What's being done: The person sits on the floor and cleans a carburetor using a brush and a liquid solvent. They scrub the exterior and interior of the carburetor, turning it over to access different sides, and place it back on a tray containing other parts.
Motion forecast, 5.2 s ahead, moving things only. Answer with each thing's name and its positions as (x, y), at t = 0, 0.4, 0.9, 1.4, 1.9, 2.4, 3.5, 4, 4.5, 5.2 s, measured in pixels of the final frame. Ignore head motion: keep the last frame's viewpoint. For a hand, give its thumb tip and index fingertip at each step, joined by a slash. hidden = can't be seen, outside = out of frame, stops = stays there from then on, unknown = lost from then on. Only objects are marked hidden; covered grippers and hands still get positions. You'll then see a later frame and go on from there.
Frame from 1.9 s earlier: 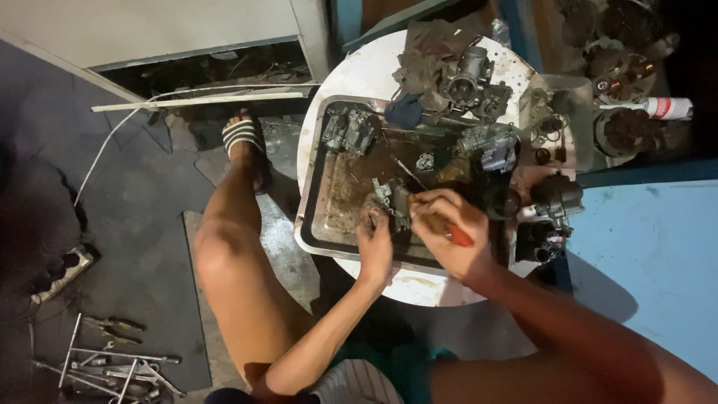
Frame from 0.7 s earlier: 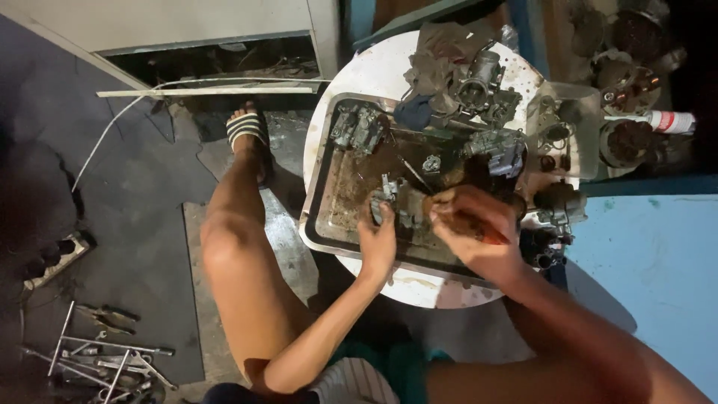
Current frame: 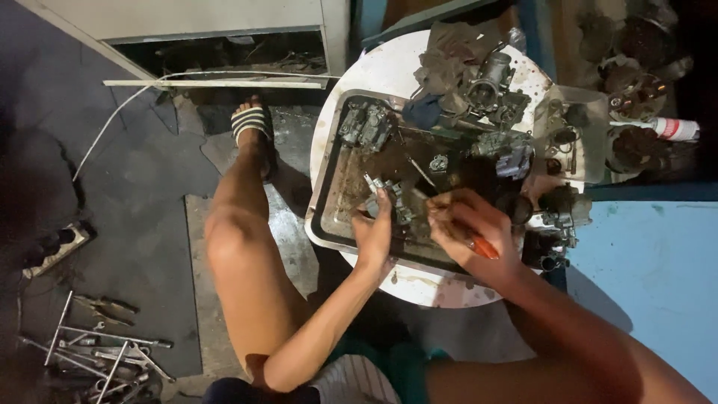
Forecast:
paintbrush with orange-red handle: (458, 224) (454, 225) (445, 233) (446, 232) (425, 237) (436, 238) (428, 241) (442, 245) (457, 229) (469, 226)
left hand: (384, 189)/(365, 208) (371, 186)/(359, 213) (360, 194)/(365, 214) (353, 186)/(374, 205) (363, 188)/(378, 207) (368, 188)/(380, 207) (361, 186)/(382, 193) (363, 186)/(382, 191) (365, 183)/(382, 190) (369, 184)/(382, 192)
right hand: (434, 214)/(442, 216) (422, 226)/(428, 228) (435, 246)/(437, 231) (455, 258)/(431, 229) (418, 247)/(410, 235) (427, 247)/(422, 223) (421, 256)/(422, 245) (435, 256)/(432, 247) (465, 215)/(451, 204) (453, 224)/(458, 215)

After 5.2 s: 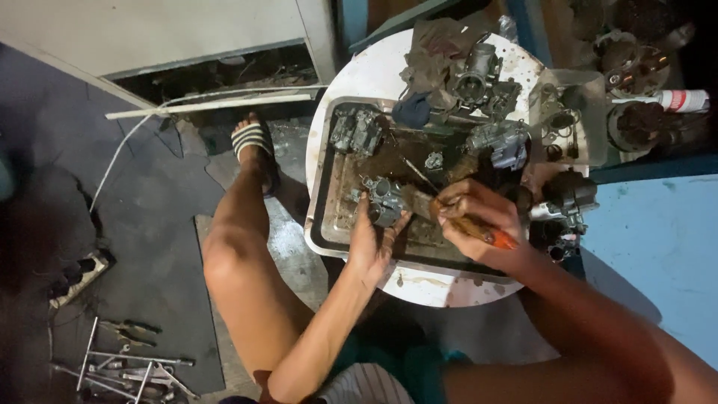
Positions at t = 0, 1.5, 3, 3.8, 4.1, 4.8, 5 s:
silver carburetor body: (384, 201) (400, 209) (401, 210) (400, 209) (401, 207) (404, 218) (411, 217)
paintbrush with orange-red handle: (462, 222) (484, 198) (457, 207) (456, 201) (471, 195) (454, 208) (468, 195)
left hand: (361, 189)/(378, 195) (374, 186)/(393, 186) (389, 198)/(385, 186) (401, 211)/(383, 191) (397, 209)/(383, 191) (427, 225)/(395, 194) (433, 227)/(388, 185)
right hand: (445, 222)/(450, 212) (472, 173)/(481, 171) (438, 191)/(440, 194) (437, 184)/(439, 191) (446, 174)/(445, 181) (436, 197)/(438, 194) (447, 180)/(446, 188)

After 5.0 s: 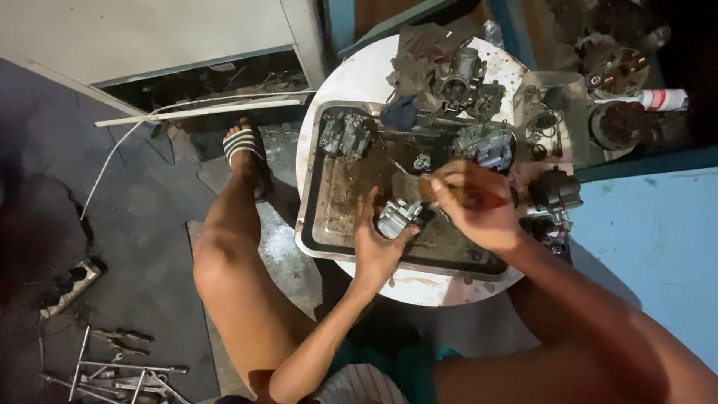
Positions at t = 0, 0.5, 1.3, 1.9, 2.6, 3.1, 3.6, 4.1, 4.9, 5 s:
paintbrush with orange-red handle: (451, 194) (440, 210) (452, 197) (477, 175) (480, 177) (479, 174) (481, 184) (459, 198) (551, 168) (548, 175)
left hand: (419, 227)/(375, 187) (429, 237)/(358, 180) (430, 241)/(359, 183) (423, 235)/(361, 189) (417, 238)/(382, 192) (372, 219)/(379, 192) (388, 226)/(393, 201) (375, 219)/(379, 199) (363, 201)/(396, 193) (357, 201)/(396, 194)
right hand: (430, 181)/(430, 188) (426, 195)/(431, 202) (432, 185)/(440, 194) (446, 163)/(456, 184) (445, 164)/(459, 178) (457, 151)/(467, 162) (467, 169)/(478, 187) (431, 184)/(442, 192) (520, 158)/(519, 159) (521, 171)/(522, 183)

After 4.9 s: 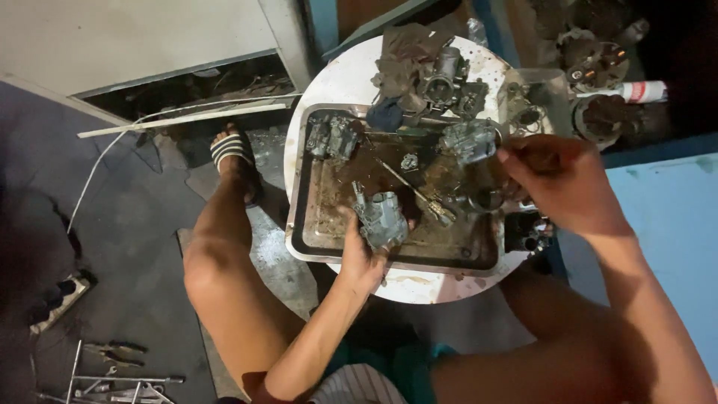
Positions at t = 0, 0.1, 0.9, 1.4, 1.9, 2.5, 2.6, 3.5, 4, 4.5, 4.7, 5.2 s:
paintbrush with orange-red handle: (532, 166) (530, 174) (501, 199) (521, 210) (516, 213) (494, 210) (494, 211) (548, 212) (474, 218) (455, 217) (460, 211) (464, 213)
left hand: (350, 205)/(383, 196) (344, 205)/(383, 196) (377, 226)/(366, 215) (383, 246)/(374, 222) (394, 262)/(377, 233) (369, 254)/(352, 218) (378, 251)/(354, 202) (411, 250)/(383, 196) (408, 234)/(376, 192) (404, 232)/(374, 191) (405, 231)/(376, 190) (399, 230)/(374, 189)
right hand: (502, 158)/(501, 159) (503, 170)/(505, 182) (477, 205)/(490, 205) (503, 214)/(506, 212) (497, 218)/(500, 213) (481, 221)/(485, 214) (479, 220)/(484, 215) (517, 193)/(528, 200) (477, 210)/(487, 218) (432, 211)/(451, 207) (444, 207)/(449, 204) (447, 201)/(450, 197)

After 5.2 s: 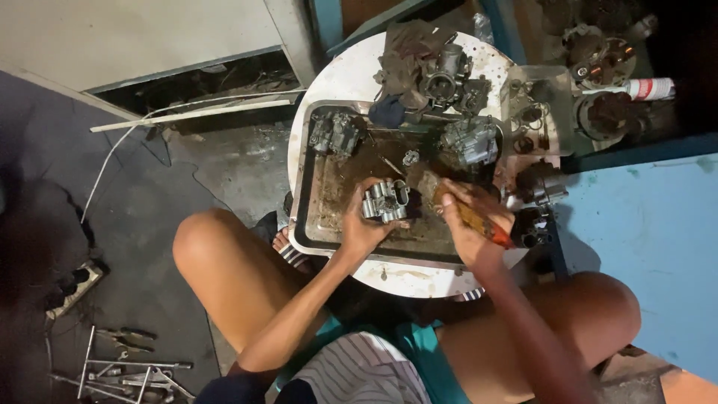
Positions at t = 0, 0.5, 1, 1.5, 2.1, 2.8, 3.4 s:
silver carburetor body: (386, 201) (391, 209) (397, 212) (401, 211) (399, 209) (396, 203) (393, 204)
left hand: (399, 224)/(376, 184) (413, 224)/(389, 186) (405, 229)/(398, 190) (397, 228)/(390, 181) (388, 227)/(385, 176) stops
right hand: (446, 197)/(449, 193) (438, 202)/(444, 198) (444, 198)/(462, 193) (451, 203)/(463, 202) (435, 211)/(449, 209) (437, 204)/(446, 202) (451, 204)/(465, 199)

